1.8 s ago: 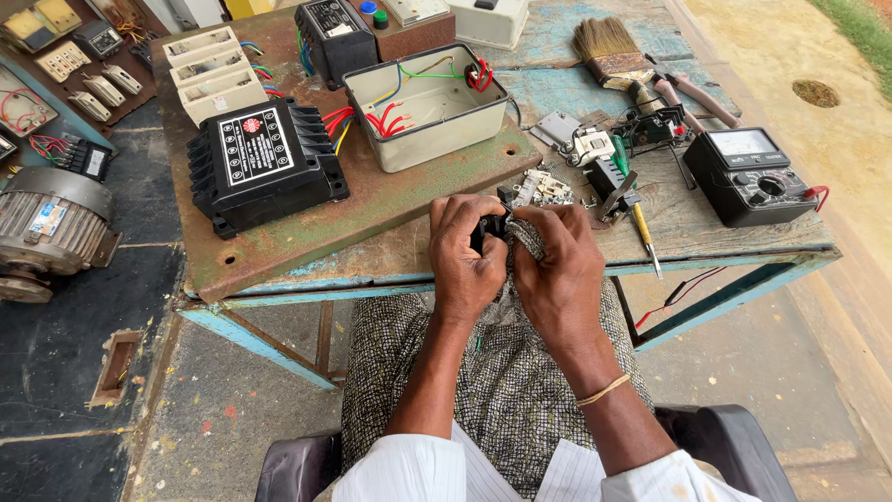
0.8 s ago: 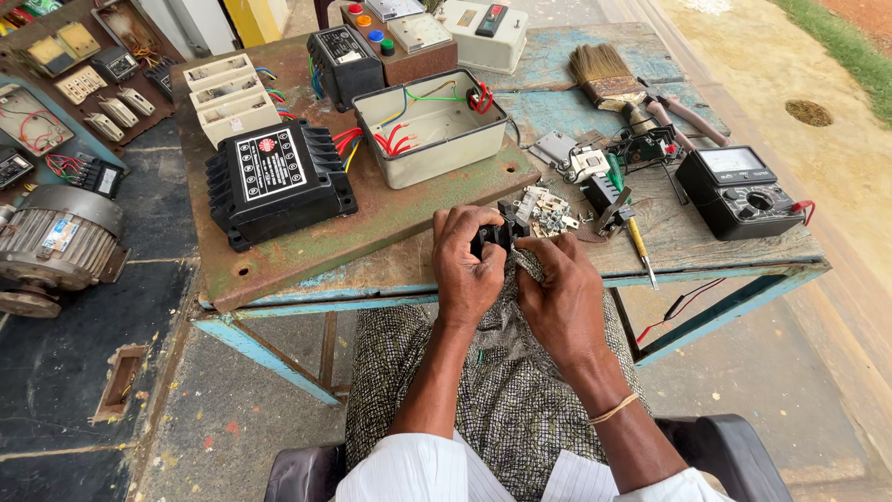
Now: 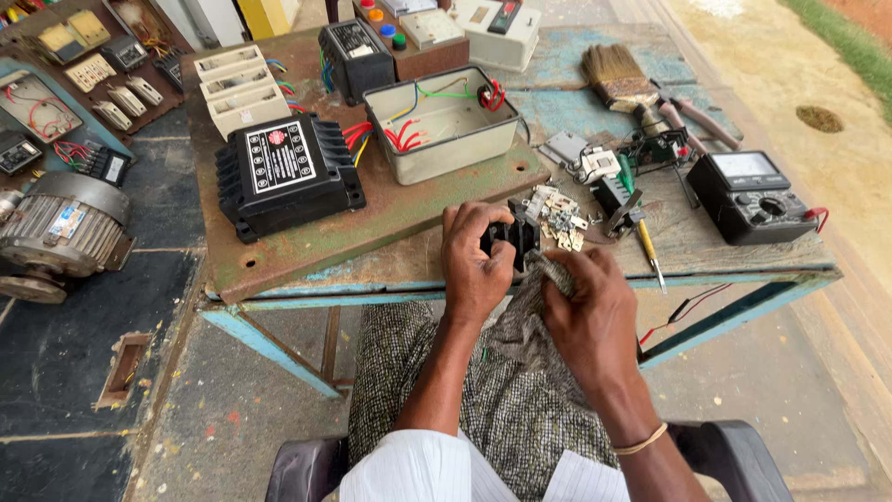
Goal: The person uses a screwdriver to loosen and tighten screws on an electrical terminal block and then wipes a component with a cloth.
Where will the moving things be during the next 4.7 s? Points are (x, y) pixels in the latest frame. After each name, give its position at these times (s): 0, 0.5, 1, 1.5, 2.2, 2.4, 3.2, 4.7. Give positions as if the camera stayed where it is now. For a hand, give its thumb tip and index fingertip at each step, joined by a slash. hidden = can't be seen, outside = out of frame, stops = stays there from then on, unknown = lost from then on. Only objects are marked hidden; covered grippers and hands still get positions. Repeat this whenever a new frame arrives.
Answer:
grey cloth rag: (530, 307) (514, 287) (517, 294) (508, 302) (511, 283) (507, 293) (514, 291) (508, 300)
right hand: (544, 285)/(543, 261) (532, 268)/(531, 231) (525, 276)/(536, 229) (520, 282)/(525, 251) (516, 268)/(524, 232) (518, 249)/(522, 230) (516, 234)/(532, 217) (521, 256)/(530, 244)

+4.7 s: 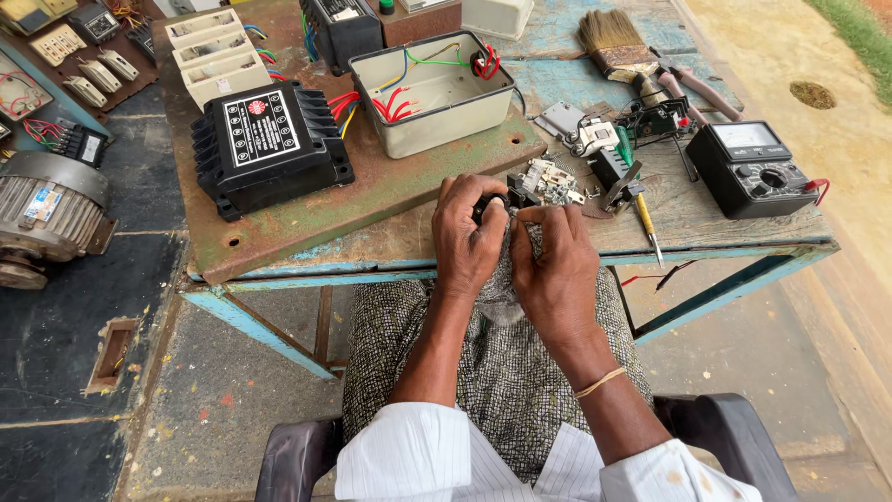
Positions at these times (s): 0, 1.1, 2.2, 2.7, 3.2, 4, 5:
grey cloth rag: (506, 276) (504, 333) (491, 254) (508, 272) (497, 271) (499, 254) (497, 288)
left hand: (496, 204)/(503, 191) (488, 193)/(492, 184) (475, 204)/(495, 182) (490, 235)/(503, 186) (496, 226)/(505, 183) (491, 217)/(507, 182) (480, 206)/(503, 190)
right hand: (519, 230)/(528, 218) (518, 309)/(511, 285) (495, 218)/(503, 196) (510, 229)/(534, 207) (510, 247)/(513, 193) (504, 217)/(515, 184) (503, 250)/(517, 221)

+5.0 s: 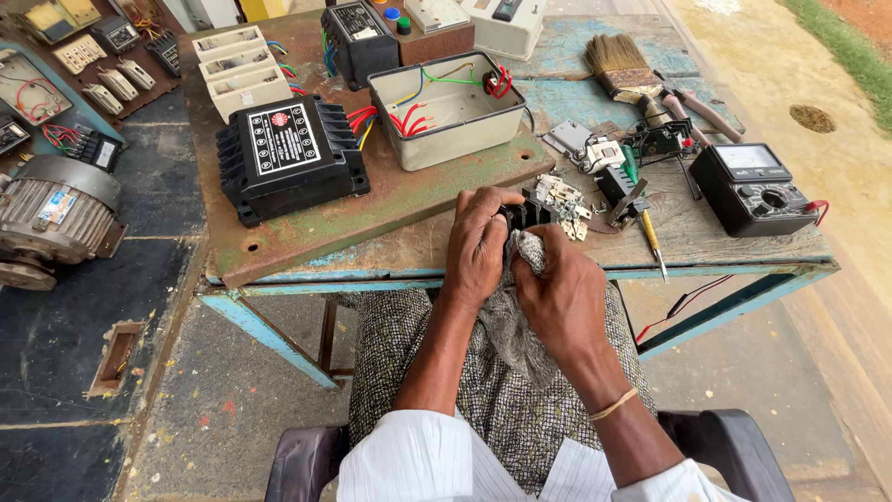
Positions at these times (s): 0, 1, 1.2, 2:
right hand: (519, 263)/(533, 234) (523, 258)/(532, 227) (526, 279)/(533, 248) (542, 265)/(550, 247)

